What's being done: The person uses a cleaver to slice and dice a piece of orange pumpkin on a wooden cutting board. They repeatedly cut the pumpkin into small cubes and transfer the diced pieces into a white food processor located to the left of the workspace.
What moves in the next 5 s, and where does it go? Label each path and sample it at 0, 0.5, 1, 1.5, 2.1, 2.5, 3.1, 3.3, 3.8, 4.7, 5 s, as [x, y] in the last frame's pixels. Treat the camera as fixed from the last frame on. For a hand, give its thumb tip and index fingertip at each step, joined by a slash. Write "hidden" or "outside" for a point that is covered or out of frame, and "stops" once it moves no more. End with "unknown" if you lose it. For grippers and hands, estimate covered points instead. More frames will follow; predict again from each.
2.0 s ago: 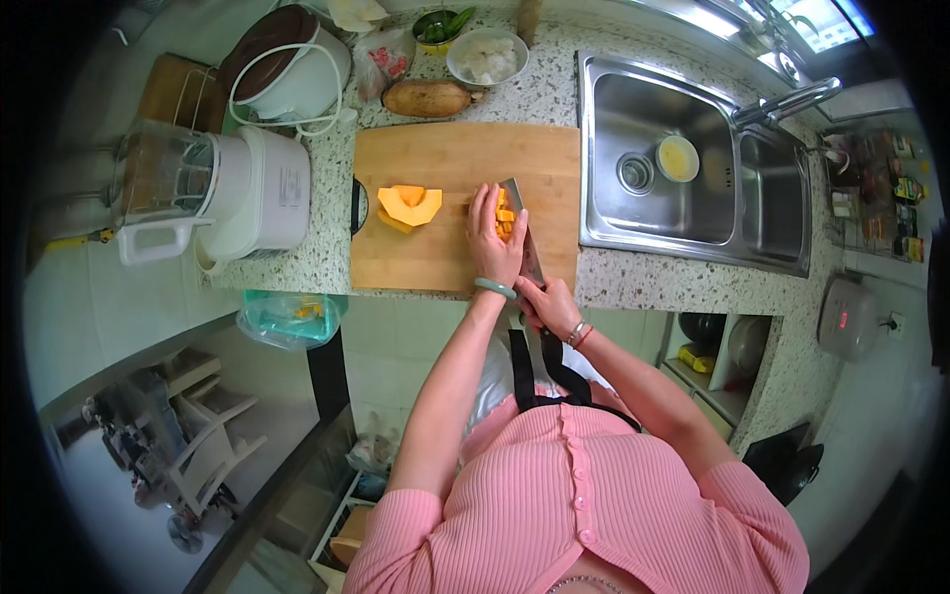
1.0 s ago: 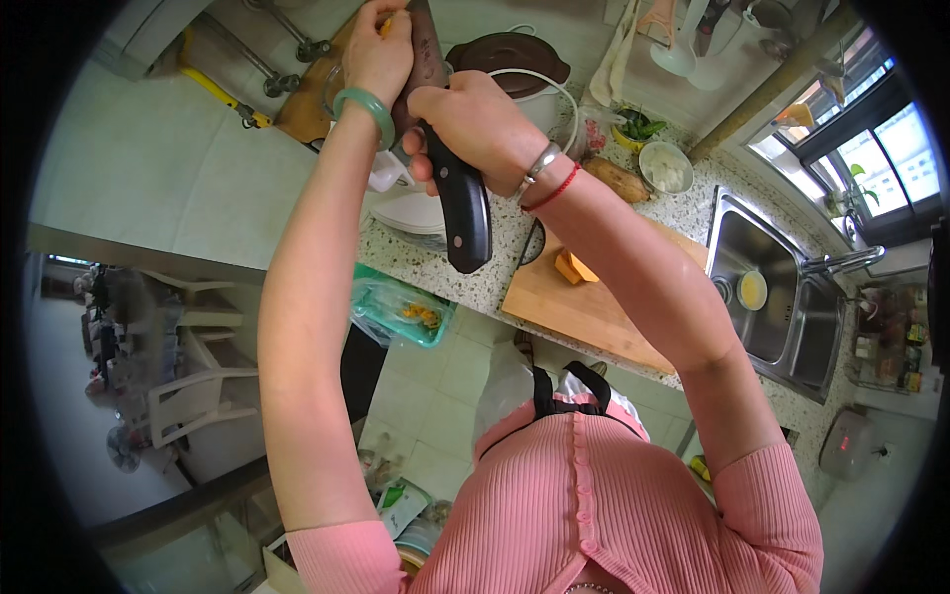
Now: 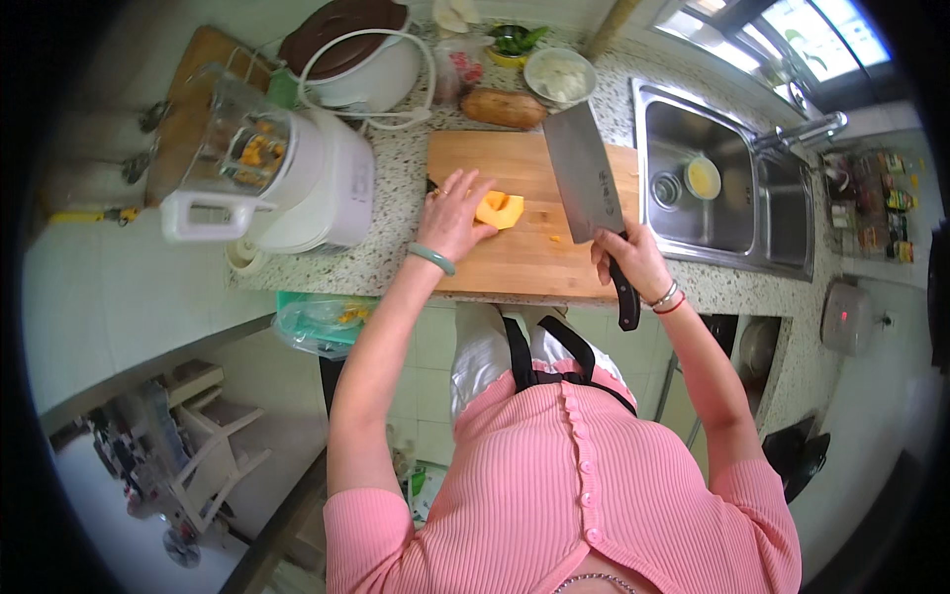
steel cleaver with black handle: [589, 193] [586, 252] [615, 242] [599, 260] [598, 250] [589, 256] [576, 252] [583, 251] [567, 252] [581, 261] [608, 254]
orange pumpkin wedge: [500, 209] [509, 183] [576, 223] [577, 226] [579, 227] [574, 240] [573, 238] [575, 237] [581, 241] [580, 242] [596, 241]
left hand: [487, 220]/[488, 183] [496, 197]/[498, 177] [568, 250]/[571, 220] [561, 248]/[554, 230] [556, 250]/[556, 234] [552, 240]/[549, 237] [554, 244]/[549, 241] [554, 244]/[549, 241] [551, 245]/[549, 243] [547, 250]/[542, 245] [563, 243]/[566, 233]
right hand: [598, 232]/[595, 240] [609, 296]/[609, 304] [633, 282]/[633, 289] [622, 298]/[632, 305] [617, 281]/[623, 291] [616, 292]/[624, 299] [600, 290]/[609, 302] [600, 285]/[605, 295] [593, 293]/[601, 300] [602, 297]/[611, 307] [621, 291]/[627, 300]

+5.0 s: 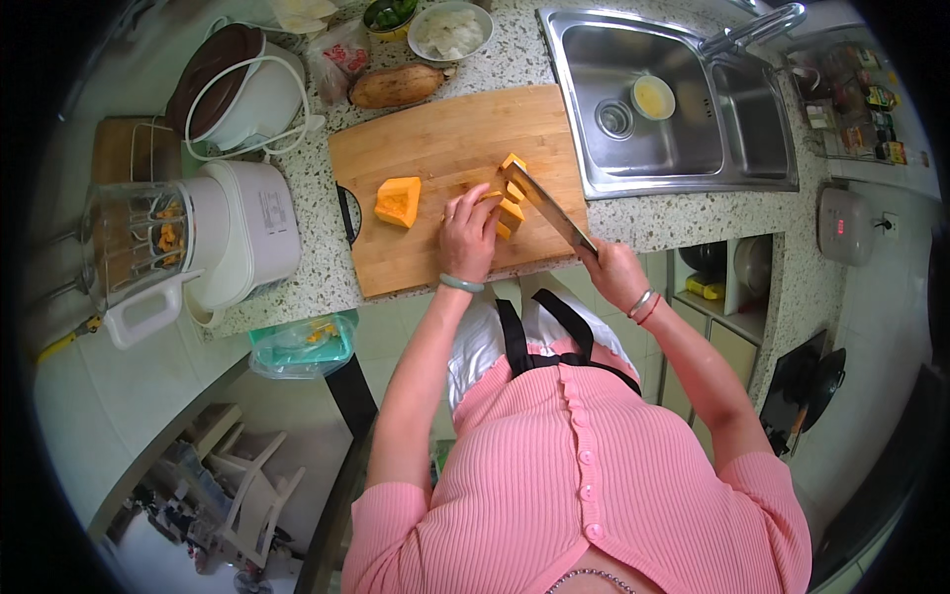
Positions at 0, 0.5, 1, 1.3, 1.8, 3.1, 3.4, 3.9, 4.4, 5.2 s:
steel cleaver with black handle: [552, 211] [535, 220] [521, 223] [527, 230] [527, 238] [531, 231] [521, 222] [523, 229] [523, 234] [512, 227]
orange pumpkin wedge: [505, 217] [510, 212] [502, 206] [510, 201] [510, 201] [510, 201] [488, 209] [495, 201] stops
left hand: [497, 213]/[497, 201] [488, 200]/[480, 199] [485, 206]/[478, 199] [453, 198]/[451, 196] [489, 199]/[491, 199] [452, 168]/[434, 143] [468, 234]/[474, 206] [489, 228]/[479, 227] [489, 226]/[477, 231] [485, 229]/[475, 234]
right hand: [576, 249]/[585, 256] [568, 253]/[583, 262] [564, 255]/[570, 254] [576, 257]/[574, 240] [578, 251]/[567, 228] [565, 271]/[567, 274] [554, 256]/[560, 257] [562, 259]/[566, 257] [562, 268]/[574, 272] [551, 260]/[567, 269]

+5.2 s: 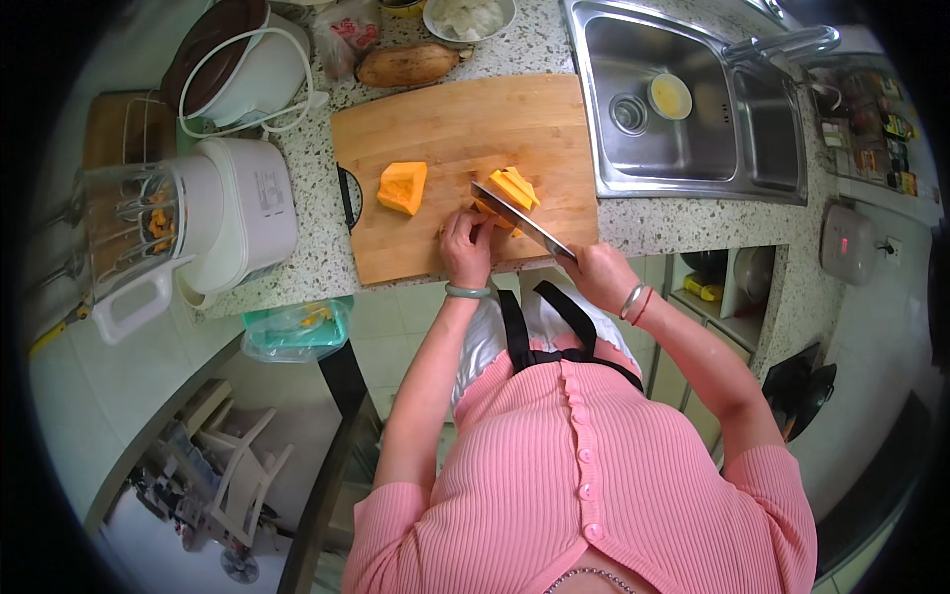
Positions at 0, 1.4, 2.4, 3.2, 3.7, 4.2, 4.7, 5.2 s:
steel cleaver with black handle: [521, 220] [522, 239] [529, 196] [540, 205] [540, 202] [523, 192] [530, 196] [517, 192]
orange pumpkin wedge: [508, 196] [534, 194] [516, 196] [503, 197] [502, 192] stops
left hand: [492, 219]/[481, 223] [491, 197]/[509, 178] [498, 205]/[493, 181] [510, 215]/[499, 194] [509, 213]/[504, 200] [511, 211]/[504, 198] [508, 210]/[491, 194] [511, 210]/[501, 201]
right hand: [559, 257]/[574, 267] [570, 256]/[566, 234] [562, 242]/[563, 245] [579, 248]/[580, 242] [581, 247]/[584, 245] [565, 227]/[572, 229] [573, 236]/[581, 237] [558, 225]/[561, 224]

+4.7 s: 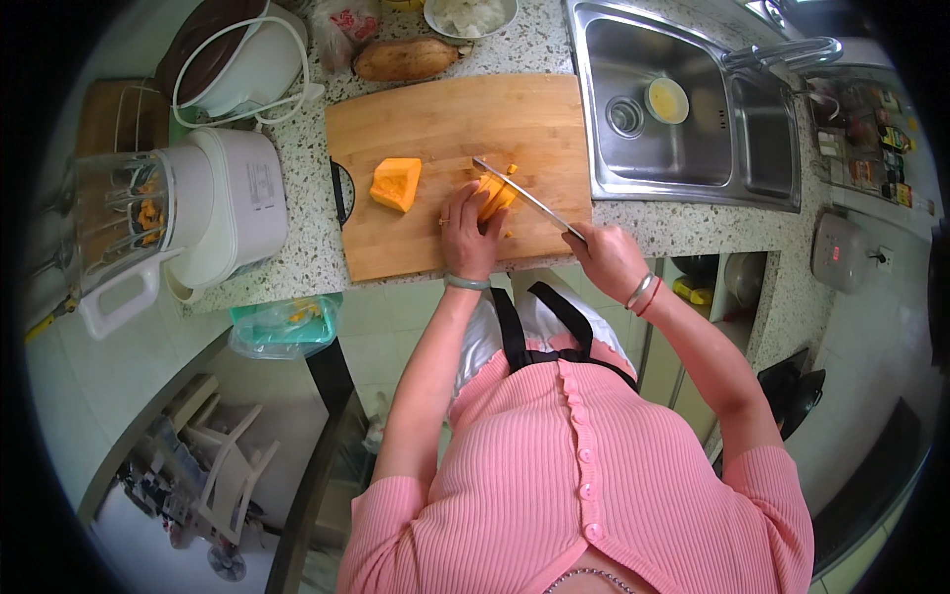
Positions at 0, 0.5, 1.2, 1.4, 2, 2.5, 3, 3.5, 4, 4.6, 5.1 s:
steel cleaver with black handle: [525, 196] [511, 191] [512, 194] [509, 192] [513, 191] [502, 188] [513, 196] [503, 193] [494, 192] [515, 200] [505, 199]
left hand: [502, 209]/[486, 193] [506, 209]/[496, 200] [496, 209]/[487, 203] [497, 207]/[488, 202] [494, 204]/[482, 196] [494, 205]/[484, 202] [490, 207]/[478, 202] [492, 208]/[482, 207] [492, 210]/[478, 205] stops
right hand: [567, 237]/[576, 239] [552, 226]/[555, 225] [555, 231]/[569, 238] [547, 225]/[558, 231] [550, 226]/[561, 230] [542, 224]/[551, 229] [554, 232]/[564, 233] [540, 227]/[551, 231] [533, 227]/[543, 229] [554, 237]/[564, 240] [545, 240]/[558, 246]

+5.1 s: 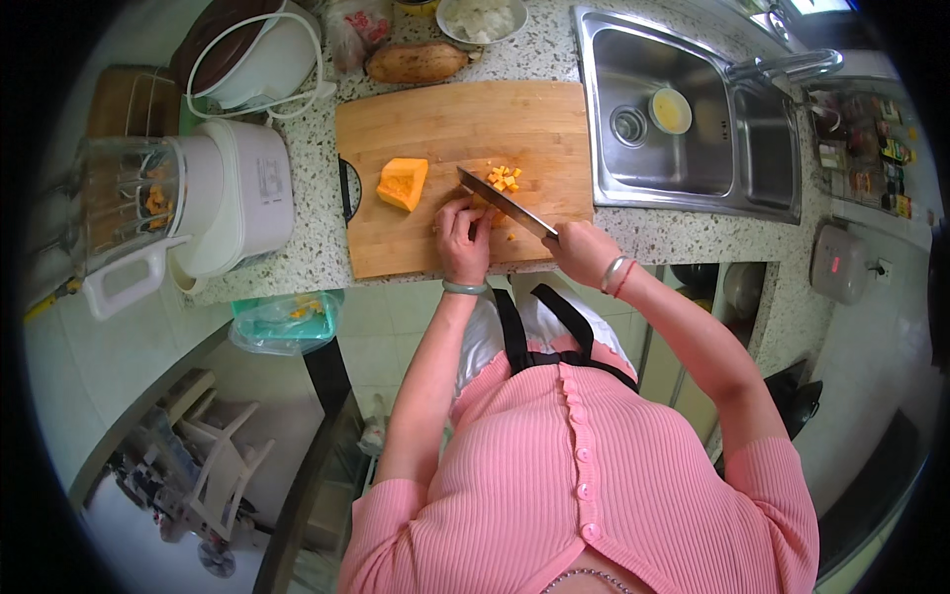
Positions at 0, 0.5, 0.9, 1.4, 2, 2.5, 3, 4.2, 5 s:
right hand: [547, 244]/[560, 251] [547, 237]/[562, 244] [547, 251]/[560, 256] [541, 235]/[554, 240] [542, 246]/[555, 252] [529, 236]/[539, 237] [542, 245]/[555, 249] [540, 242]/[551, 244] [532, 250]/[542, 254]

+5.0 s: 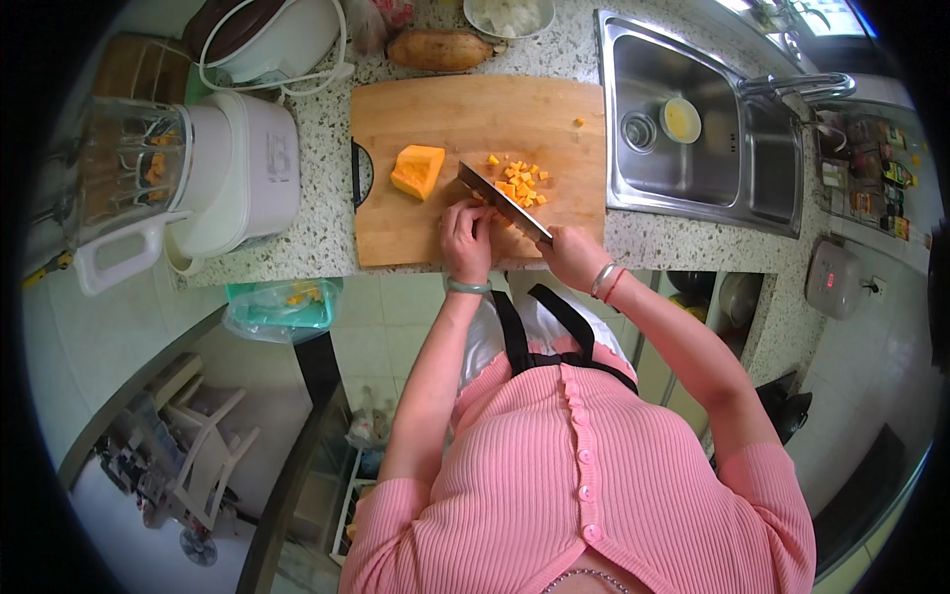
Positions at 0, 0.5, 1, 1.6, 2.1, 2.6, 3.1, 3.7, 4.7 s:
steel cleaver with black handle: [505, 202] [508, 193] [506, 211] [503, 200] [537, 214] [544, 215] [575, 231] [585, 199] [592, 212]
left hand: [488, 210]/[482, 211] [480, 214]/[472, 211] [483, 214]/[475, 215] [489, 214]/[483, 211] [542, 245]/[538, 199] [576, 274]/[573, 202] [543, 248]/[530, 180] [495, 189]/[486, 158] [513, 178]/[502, 149]
right hand: [540, 247]/[549, 252] [542, 237]/[554, 242] [548, 249]/[558, 254] [537, 239]/[550, 249] [582, 240]/[586, 212] [585, 228]/[582, 201] [605, 246]/[603, 214] [624, 228]/[624, 201] [595, 241]/[596, 263]

